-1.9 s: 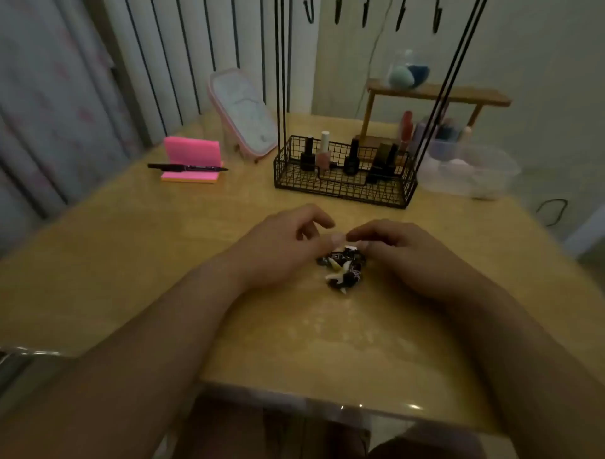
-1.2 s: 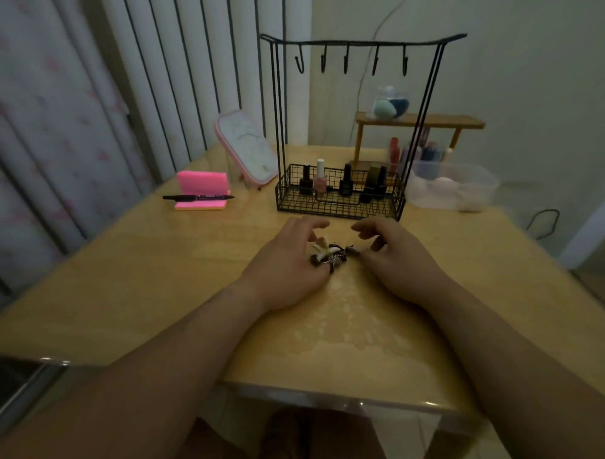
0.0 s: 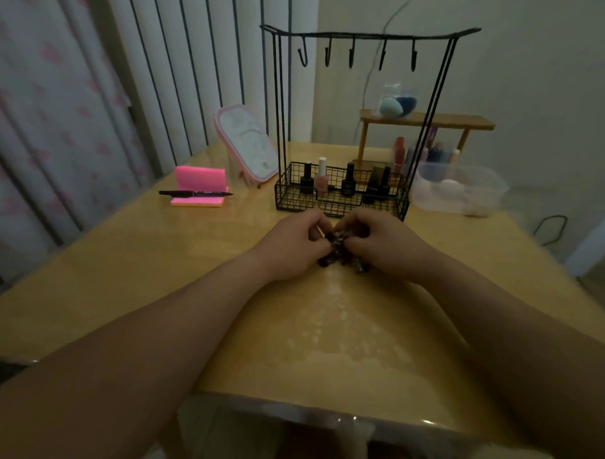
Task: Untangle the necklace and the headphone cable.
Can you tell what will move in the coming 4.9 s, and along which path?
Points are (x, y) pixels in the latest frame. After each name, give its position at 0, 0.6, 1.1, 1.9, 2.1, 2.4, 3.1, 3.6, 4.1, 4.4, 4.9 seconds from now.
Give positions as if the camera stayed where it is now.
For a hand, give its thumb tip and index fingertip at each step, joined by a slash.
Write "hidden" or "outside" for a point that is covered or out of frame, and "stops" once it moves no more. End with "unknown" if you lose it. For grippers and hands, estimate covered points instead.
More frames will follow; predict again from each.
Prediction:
black cord necklace with silver pendant: (346, 254) (346, 259) (347, 255) (347, 251) (347, 254) (349, 251) (350, 251) (348, 252) (348, 251) (344, 249) (342, 231)
tangled bunch of cords and charms: (338, 250) (339, 256) (341, 251) (340, 245) (339, 246) (341, 244) (343, 246) (341, 245) (341, 244) (336, 241) (328, 224)
left hand: (329, 242)/(332, 233) (337, 242)/(333, 236) (337, 239)/(336, 235) (326, 231)/(337, 219) (329, 223)/(337, 216) (329, 223)/(334, 212) (338, 227)/(335, 230) (331, 234)/(336, 223) (337, 228)/(334, 228) (330, 218)/(327, 221) (315, 198)/(317, 198)
right hand: (344, 240)/(336, 228) (337, 242)/(337, 233) (343, 238)/(342, 229) (350, 232)/(344, 223) (343, 241)/(340, 225) (351, 229)/(346, 223) (351, 228)/(349, 223) (350, 227)/(347, 222) (350, 216)/(346, 220) (346, 221)/(342, 218) (349, 224)/(339, 220)

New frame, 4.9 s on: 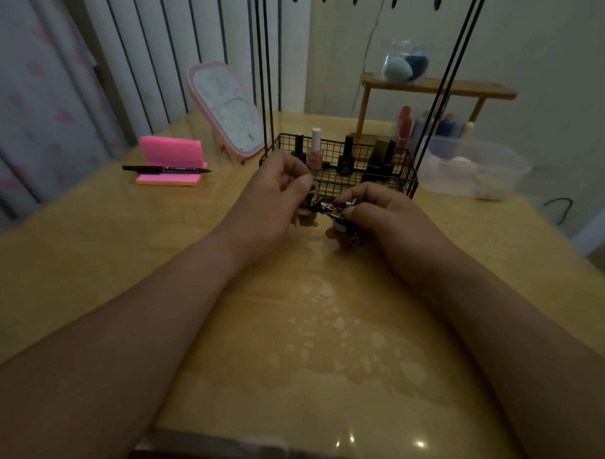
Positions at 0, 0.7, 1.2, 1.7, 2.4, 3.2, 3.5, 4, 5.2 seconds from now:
black cord necklace with silver pendant: (338, 218) (354, 208) (327, 228) (345, 210) (337, 214) (343, 227) (341, 228) (343, 232) (329, 225)
tangled bunch of cords and charms: (321, 209) (318, 214) (308, 230) (313, 212) (309, 210) (324, 214) (326, 214) (324, 222) (305, 225)
left hand: (306, 177)/(309, 177) (323, 202)/(325, 210) (314, 205)/(319, 202) (320, 220)/(328, 208) (321, 222)/(325, 208) (327, 216)/(323, 214) (327, 211)/(320, 210) (321, 198)/(306, 197) (315, 195)/(318, 196)
right hand: (347, 210)/(336, 204) (364, 195)/(357, 188) (351, 204)/(344, 201) (355, 219)/(347, 205) (345, 221)/(343, 213) (344, 207)/(334, 205) (347, 201)/(338, 195) (351, 190)/(345, 210) (345, 227)/(336, 206)

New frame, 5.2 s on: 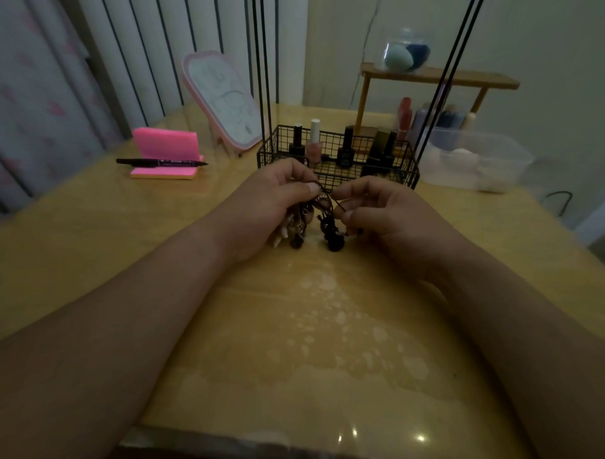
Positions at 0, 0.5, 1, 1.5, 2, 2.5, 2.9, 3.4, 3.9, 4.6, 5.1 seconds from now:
black cord necklace with silver pendant: (329, 218) (327, 219) (326, 222) (335, 226) (331, 209) (329, 189) (330, 225) (330, 220) (331, 221) (341, 222) (338, 219)
tangled bunch of cords and charms: (304, 218) (301, 222) (301, 226) (315, 214) (313, 205) (301, 200) (302, 226) (299, 229) (295, 233) (318, 226) (321, 225)
left hand: (315, 187)/(317, 188) (320, 190)/(319, 186) (325, 191)/(326, 186) (318, 200)/(327, 191) (319, 176)/(314, 188) (300, 163)/(309, 178) (316, 188)/(334, 221) (323, 197)/(348, 205) (320, 217)/(325, 209) (316, 237)/(320, 210) (319, 223)/(320, 215)
right hand: (345, 220)/(336, 198) (325, 207)/(328, 206) (329, 205)/(325, 209) (344, 196)/(341, 205) (335, 210)/(334, 208) (343, 196)/(333, 211) (353, 184)/(334, 197) (353, 197)/(334, 196) (350, 206)/(338, 210) (347, 193)/(368, 215) (348, 198)/(364, 212)

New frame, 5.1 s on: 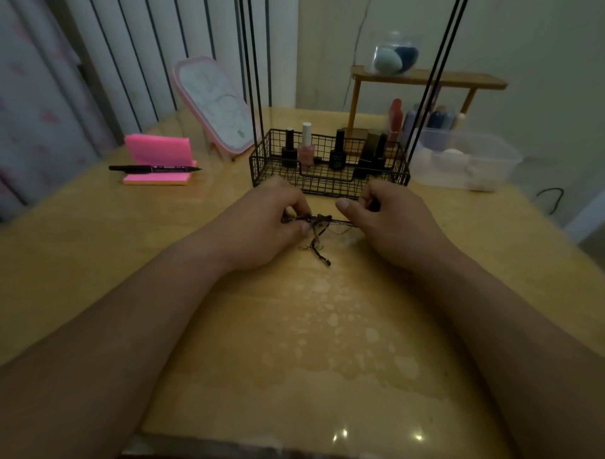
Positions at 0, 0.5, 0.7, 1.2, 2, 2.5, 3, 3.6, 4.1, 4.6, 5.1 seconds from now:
black cord necklace with silver pendant: (331, 221) (325, 212) (327, 206) (331, 200) (326, 205) (325, 203) (327, 212) (325, 230) (359, 242) (345, 218) (350, 275)
tangled bunch of cords and charms: (314, 227) (315, 222) (311, 223) (314, 222) (293, 222) (281, 233) (270, 228) (277, 205) (246, 225) stops
left hand: (312, 225)/(313, 218) (319, 206)/(320, 205) (315, 197)/(312, 210) (312, 237)/(321, 223) (323, 181)/(313, 209) (300, 229)/(286, 249) (282, 186)/(272, 211) (287, 164)/(282, 193) (301, 181)/(303, 189) (333, 226)/(335, 246) (360, 218)/(356, 229)
right hand: (340, 200)/(356, 214) (324, 215)/(322, 214) (339, 196)/(332, 199) (344, 193)/(340, 189) (344, 202)/(339, 202) (349, 188)/(343, 199) (387, 165)/(394, 184) (367, 181)/(389, 200) (411, 177)/(412, 205) (365, 204)/(368, 218) (364, 194)/(353, 193)

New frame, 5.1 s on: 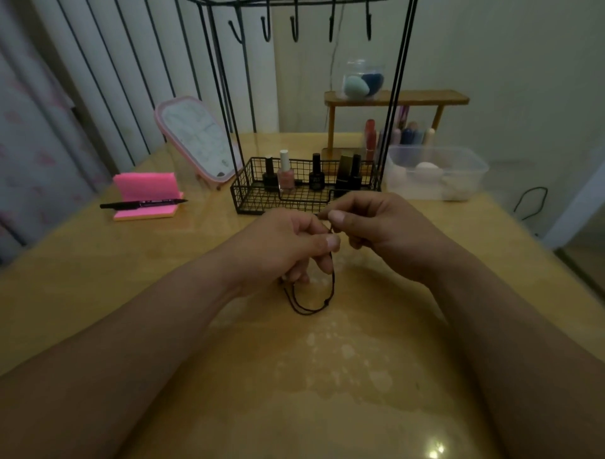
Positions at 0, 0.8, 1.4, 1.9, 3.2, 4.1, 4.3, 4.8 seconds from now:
black cord necklace with silver pendant: (326, 293) (333, 255) (351, 265) (350, 267) (332, 271) stops
left hand: (331, 239)/(329, 249) (299, 188)/(309, 197) (327, 221)/(327, 221) (325, 223)/(327, 226) (324, 234)/(324, 238) (315, 220)/(316, 229) (319, 224)/(317, 229) (321, 233)/(322, 236)
right hand: (334, 216)/(323, 216) (339, 225)/(334, 225) (340, 216)/(332, 224) (340, 215)/(332, 228) (332, 237)/(326, 239) (334, 224)/(324, 225) (329, 232)/(322, 227) (331, 238)/(325, 238)

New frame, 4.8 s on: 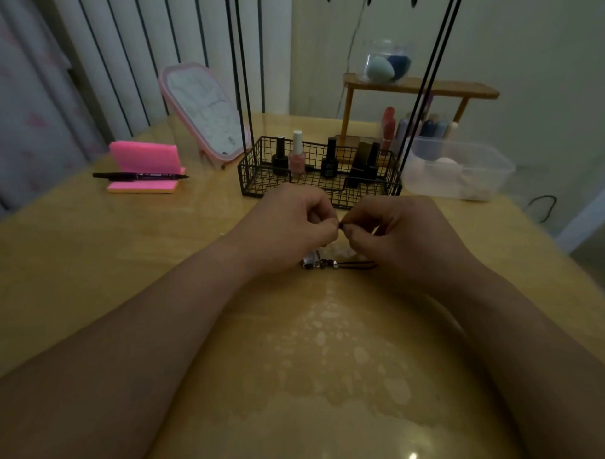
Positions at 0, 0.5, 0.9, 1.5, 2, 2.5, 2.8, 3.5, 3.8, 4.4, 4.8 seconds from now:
black cord necklace with silver pendant: (345, 262) (347, 250) (346, 250) (344, 248) (342, 246) (343, 247) (344, 248) (341, 251) (342, 250) (339, 252) (337, 246)
left hand: (336, 224)/(337, 226) (331, 214)/(331, 221) (334, 222)/(332, 225) (339, 207)/(334, 221) (329, 208)/(328, 217) (332, 213)/(333, 223) (331, 216)/(332, 226) (331, 227)/(326, 232) (329, 222)/(326, 228) (331, 223)/(327, 228) (331, 209)/(328, 216)
right hand: (347, 229)/(341, 229) (349, 216)/(344, 219) (346, 222)/(341, 220) (345, 211)/(342, 217) (345, 208)/(340, 215) (346, 213)/(344, 221) (348, 213)/(347, 221) (345, 228)/(338, 225) (348, 221)/(347, 220) (343, 224)/(340, 224) (350, 211)/(343, 215)

